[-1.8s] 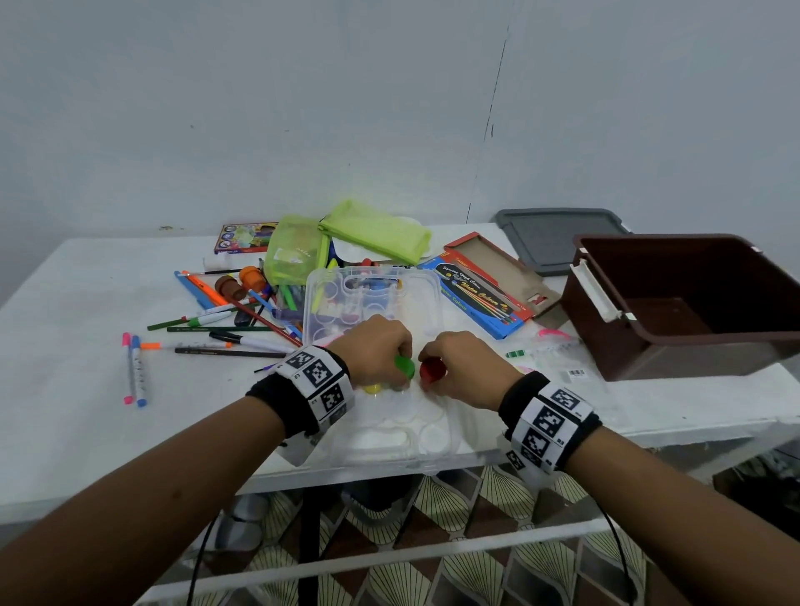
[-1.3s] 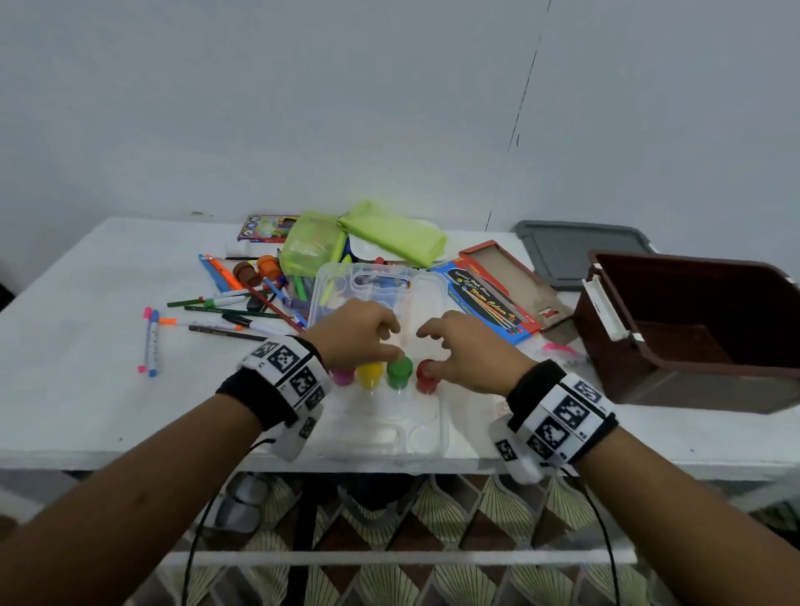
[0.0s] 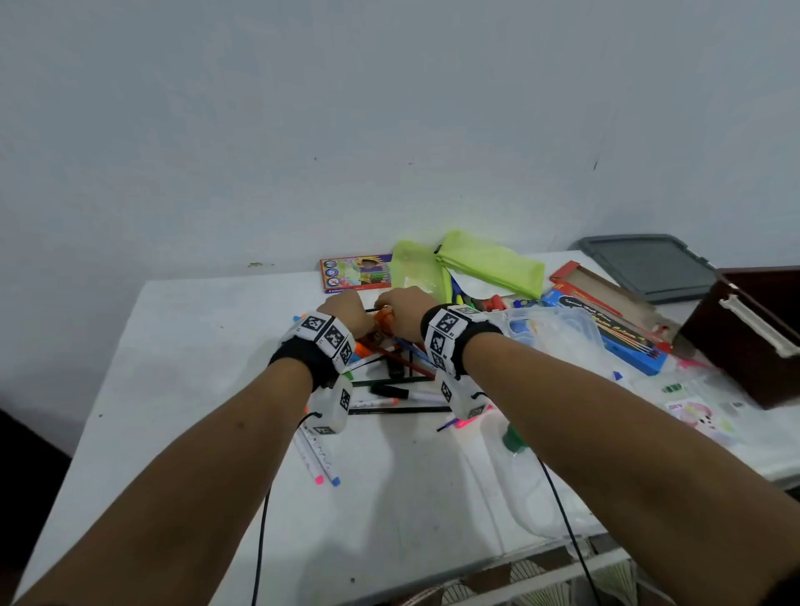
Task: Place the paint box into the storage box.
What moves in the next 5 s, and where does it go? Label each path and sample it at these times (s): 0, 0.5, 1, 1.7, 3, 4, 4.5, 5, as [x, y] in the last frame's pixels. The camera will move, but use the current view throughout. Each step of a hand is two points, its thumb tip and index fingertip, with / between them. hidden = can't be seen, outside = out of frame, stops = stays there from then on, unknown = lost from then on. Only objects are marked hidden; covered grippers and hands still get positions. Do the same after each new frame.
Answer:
brown paint jar: hidden [369, 322] [481, 313] [541, 459] [531, 464] stops
orange paint jar: [384, 320] [441, 313] [512, 305] [572, 451] [557, 465] stops
light blue paint jar: hidden hidden hidden hidden hidden [518, 331] [504, 302] [486, 277]
translucent green mesh pouch: [419, 267] [419, 267] [419, 267] [419, 267] [419, 267] [419, 267] [419, 267] [383, 260]
lime green zip pouch: [491, 264] [491, 264] [491, 264] [491, 264] [491, 264] [491, 264] [491, 264] [478, 254]
left hand: [372, 322]/[358, 327] [368, 309]/[361, 308] [490, 313]/[482, 307] [553, 488]/[550, 448] [538, 438]/[522, 417] [471, 323]/[475, 312] [447, 289]/[462, 285] [417, 292]/[418, 292]
right hand: [386, 316]/[378, 308] [384, 311]/[383, 303] [511, 297]/[513, 301] [575, 469]/[572, 448] [590, 441]/[581, 418] [532, 318]/[517, 326] [518, 305]/[511, 298] [488, 275]/[471, 273]

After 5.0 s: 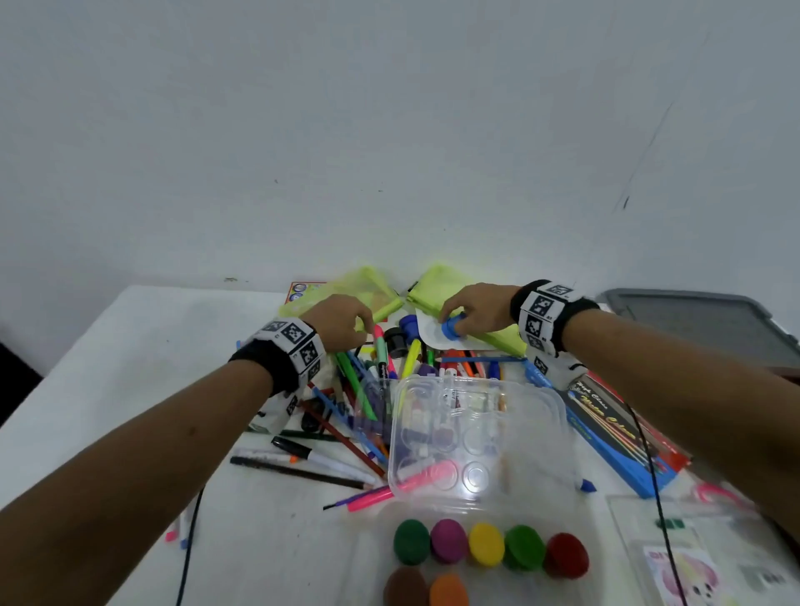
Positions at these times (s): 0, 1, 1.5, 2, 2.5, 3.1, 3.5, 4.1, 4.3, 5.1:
black paint jar: [395, 340] [401, 296] [487, 456] [505, 589] outside [496, 594] [490, 599] stops
light blue paint jar: [452, 327] [499, 303] [566, 487] outside outside stops
translucent green mesh pouch: [344, 292] [348, 314] stops
lime green zip pouch: [456, 297] [476, 299] stops
left hand: [364, 334]/[369, 334] [407, 314]/[417, 292] [488, 479]/[513, 442] outside/[519, 595] outside outside/[494, 600] [494, 534]/[485, 505] [374, 351]/[378, 344] [380, 340]/[382, 336] [418, 342]/[407, 325]
right hand: [454, 326]/[441, 319] [497, 322]/[485, 294] [558, 515]/[540, 466] outside/[537, 592] outside/[530, 586] outside/[521, 576] [534, 579]/[538, 530] [435, 366]/[438, 365] [432, 353]/[426, 350] [442, 320]/[431, 302]

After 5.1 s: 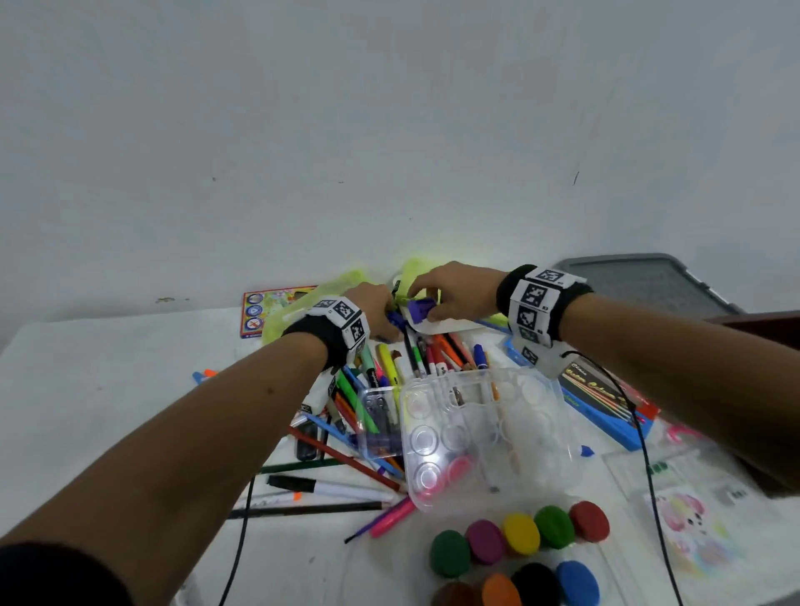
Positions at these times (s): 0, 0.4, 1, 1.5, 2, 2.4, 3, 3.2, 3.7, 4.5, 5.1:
dark blue paint jar: [396, 319] [387, 298] [484, 349] [591, 505] [590, 531] [560, 541] outside outside stops
purple paint jar: [420, 307] [431, 261] [566, 352] [638, 542] [614, 566] [603, 569] stops
left hand: [402, 340]/[385, 323] [390, 314]/[390, 291] [504, 379]/[504, 349] [593, 531]/[613, 486] [619, 577]/[620, 532] [598, 585]/[589, 527] outside outside outside outside [356, 412]/[360, 403]
right hand: [427, 315]/[411, 297] [444, 277]/[438, 258] [558, 379]/[569, 344] [628, 567]/[626, 517] [611, 595]/[598, 539] [608, 603]/[604, 551] [607, 604]/[597, 546] [605, 603]/[597, 540] outside/[600, 540] outside/[624, 520] [527, 371]/[507, 350]

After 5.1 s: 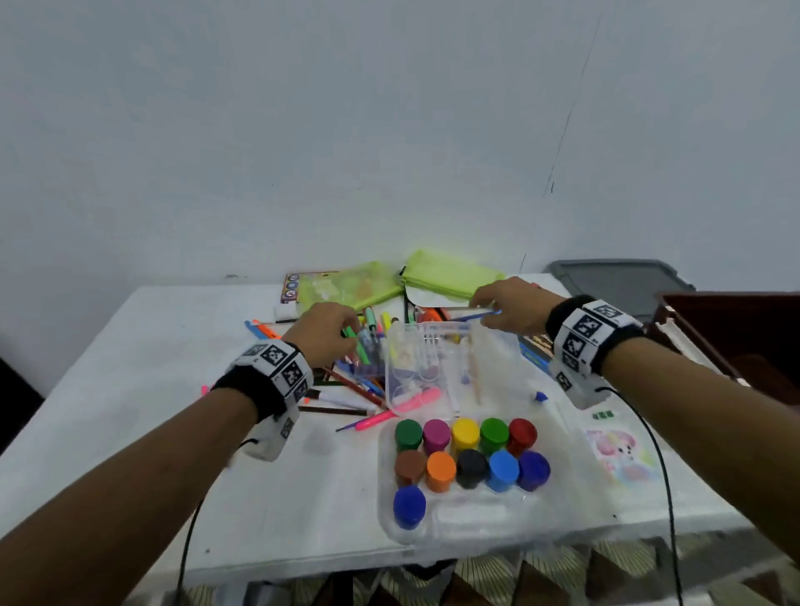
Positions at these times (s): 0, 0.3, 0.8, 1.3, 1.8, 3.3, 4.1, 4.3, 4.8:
translucent green mesh pouch: [349, 286] [363, 280] [357, 264] [291, 250] [269, 286] stops
lime green zip pouch: [450, 275] [440, 273] [444, 223] [420, 263] [437, 272] stops
white plastic palette: [436, 297] [436, 297] [449, 244] hidden hidden hidden hidden hidden hidden
blue colored pencil box: [538, 350] [538, 350] [538, 350] [538, 350] [538, 350] [550, 350] [557, 309] [543, 322] [532, 328]
red-edged cardboard tray: [571, 326] [571, 326] [571, 326] [571, 326] [571, 326] [571, 326] [550, 279] [555, 289] [555, 289]
left hand: [353, 339]/[356, 335] [356, 313]/[350, 290] [329, 271]/[329, 275] [258, 269]/[268, 261] [322, 357]/[333, 330] [435, 301]/[425, 313] [425, 310]/[421, 311] [423, 330]/[430, 311] [364, 321]/[410, 303]
right hand: [484, 318]/[474, 307] [458, 301]/[433, 270] [467, 235]/[443, 225] [436, 282]/[409, 266] [392, 317]/[342, 325] [530, 338]/[536, 317] [557, 307]/[555, 308] [527, 318]/[530, 313] [491, 330]/[478, 328]

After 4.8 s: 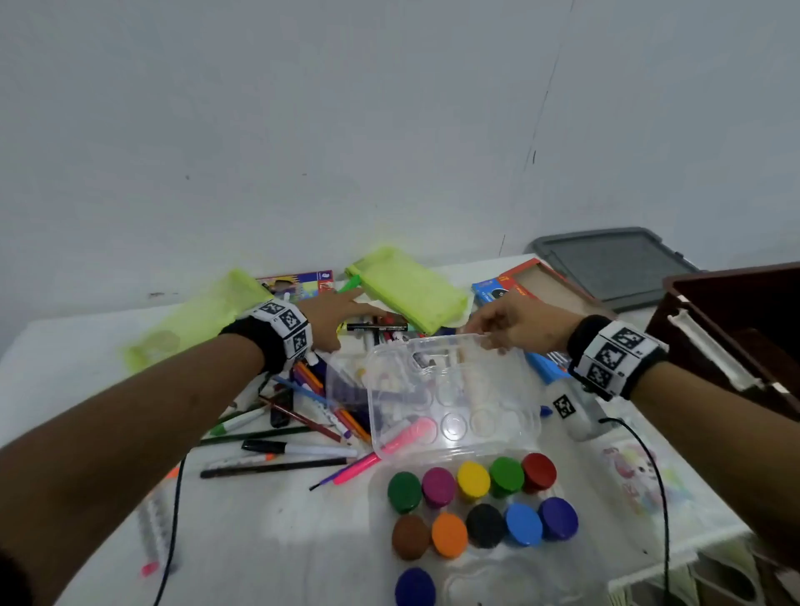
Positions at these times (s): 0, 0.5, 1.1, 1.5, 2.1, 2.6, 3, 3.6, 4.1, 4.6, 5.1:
translucent green mesh pouch: [194, 320] [194, 320] [194, 320] [194, 320] [194, 320] [194, 320] [194, 320] [215, 307] [164, 327] [140, 337] [140, 337]
lime green zip pouch: [408, 287] [408, 287] [408, 287] [413, 275] [438, 280] stops
white plastic palette: hidden [342, 302] [342, 302] [398, 293] [392, 291] [379, 285] stops
left hand: [329, 340]/[382, 311] [320, 358]/[333, 339] [323, 361]/[325, 350] [341, 332]/[351, 315] [344, 327]/[352, 314] [369, 340]/[349, 364] [325, 363]/[337, 344] [237, 346]/[233, 321] [169, 355]/[185, 331] [157, 372]/[173, 357] [172, 367]/[177, 352]
right hand: [483, 341]/[466, 339] [441, 337]/[411, 337] [446, 318]/[454, 325] [454, 322]/[442, 291] [464, 304]/[461, 285] [490, 354]/[478, 346] [496, 342]/[481, 333] [393, 328]/[370, 325] [328, 329]/[335, 332] [233, 295]/[231, 298] [227, 330]/[239, 316]

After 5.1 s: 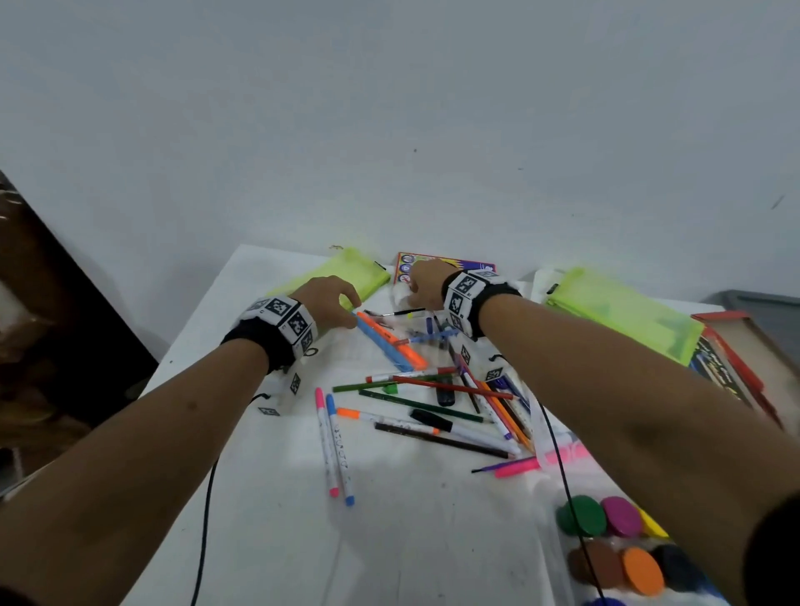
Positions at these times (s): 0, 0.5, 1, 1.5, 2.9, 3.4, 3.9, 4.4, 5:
white paint jar: [401, 295] [401, 291] [413, 275] [566, 308] outside outside outside outside outside
clear plastic paint box: [600, 500] [600, 500] [600, 500] [600, 500] [600, 500] [593, 463] [666, 573] [648, 555] [652, 558]
left hand: [355, 318]/[359, 306] [361, 317]/[359, 312] [377, 310]/[376, 293] [479, 302]/[488, 302] [631, 477]/[628, 463] [546, 401]/[526, 378] [644, 523]/[624, 523] outside outside/[679, 559]
right hand: [405, 298]/[425, 290] [394, 298]/[397, 288] [405, 281]/[406, 285] [571, 304]/[544, 302] outside/[789, 597] outside/[776, 576] outside/[793, 595] outside outside

